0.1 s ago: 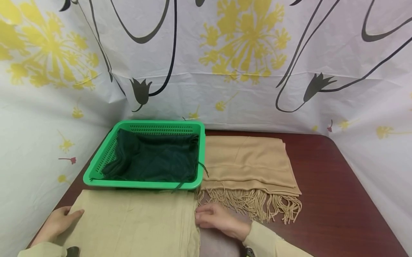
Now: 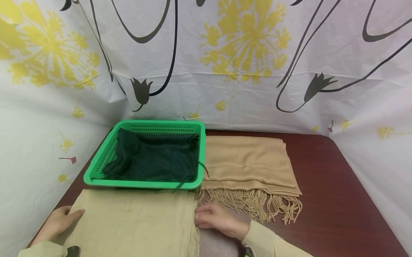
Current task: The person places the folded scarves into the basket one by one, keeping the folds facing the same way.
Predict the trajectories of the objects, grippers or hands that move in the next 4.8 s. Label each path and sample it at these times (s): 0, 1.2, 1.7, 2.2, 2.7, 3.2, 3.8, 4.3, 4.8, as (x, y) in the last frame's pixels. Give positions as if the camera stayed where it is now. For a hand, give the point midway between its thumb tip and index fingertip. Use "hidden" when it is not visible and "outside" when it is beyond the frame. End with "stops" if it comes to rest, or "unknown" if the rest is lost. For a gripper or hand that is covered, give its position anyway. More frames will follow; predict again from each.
light beige fringed scarf: (132, 226) (131, 226) (131, 227) (138, 229) (147, 229) (157, 230) (167, 231) (175, 231) (175, 231)
right hand: (198, 215) (190, 225) (188, 227) (191, 225) (204, 227) (217, 228) (229, 228) (234, 226) (234, 226)

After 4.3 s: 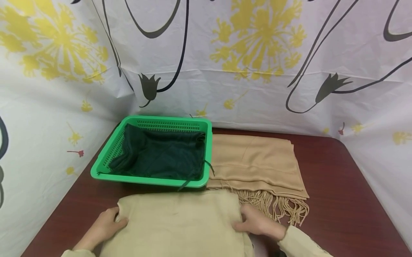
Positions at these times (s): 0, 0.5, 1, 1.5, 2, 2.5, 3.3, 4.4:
left hand: (129, 216) (130, 216) (129, 217) (130, 218) (131, 217) (131, 218) (125, 216) (119, 220)
right hand: (238, 227) (238, 227) (242, 226) (236, 224) (234, 225) (230, 220) (233, 216) (238, 219)

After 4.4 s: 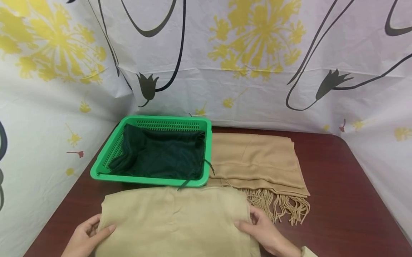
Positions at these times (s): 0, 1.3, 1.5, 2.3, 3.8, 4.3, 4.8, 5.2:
light beige fringed scarf: (175, 226) (170, 218) (169, 213) (169, 197) (165, 171) (161, 163) (159, 157) (158, 153)
left hand: (120, 221) (107, 212) (107, 207) (107, 188) (102, 158) (100, 147) (101, 135) (99, 128)
right hand: (238, 218) (240, 211) (236, 205) (236, 179) (237, 157) (233, 152) (231, 145) (229, 142)

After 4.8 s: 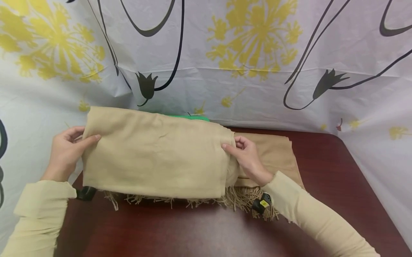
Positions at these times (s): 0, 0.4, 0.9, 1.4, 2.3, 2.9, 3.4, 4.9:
light beige fringed scarf: (158, 155) (156, 151) (154, 144) (154, 139) (156, 137) (156, 142) (157, 143) (158, 148)
left hand: (101, 134) (99, 127) (99, 116) (100, 110) (110, 109) (115, 114) (116, 118) (122, 124)
right hand: (229, 144) (227, 140) (223, 133) (219, 124) (213, 122) (209, 126) (208, 126) (205, 130)

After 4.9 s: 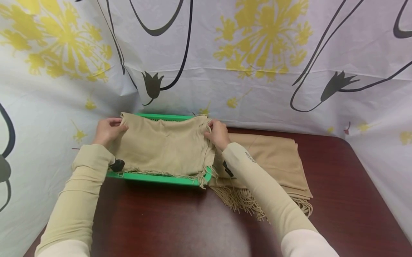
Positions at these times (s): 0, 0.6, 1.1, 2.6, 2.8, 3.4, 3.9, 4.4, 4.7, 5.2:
left hand: (128, 123) (127, 127) (129, 127) (117, 131) (121, 135) (138, 146) (155, 160) (177, 171) (180, 174) (190, 179)
right hand: (210, 130) (210, 131) (209, 131) (223, 135) (228, 136) (240, 146) (262, 149) (284, 157) (297, 157) (308, 159)

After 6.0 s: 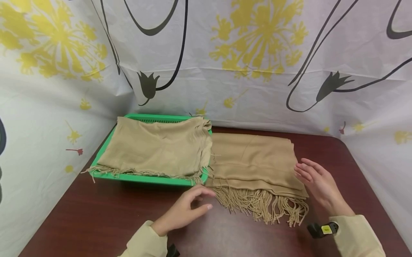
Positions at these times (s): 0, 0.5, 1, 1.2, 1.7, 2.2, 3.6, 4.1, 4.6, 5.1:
left hand: (218, 201) (229, 206) (232, 194) (233, 189) (232, 180) (229, 173) (227, 172) (224, 175) (224, 181) (225, 185)
right hand: (306, 163) (307, 165) (304, 166) (306, 167) (306, 170) (302, 174) (300, 178) (300, 184) (305, 188) (307, 193)

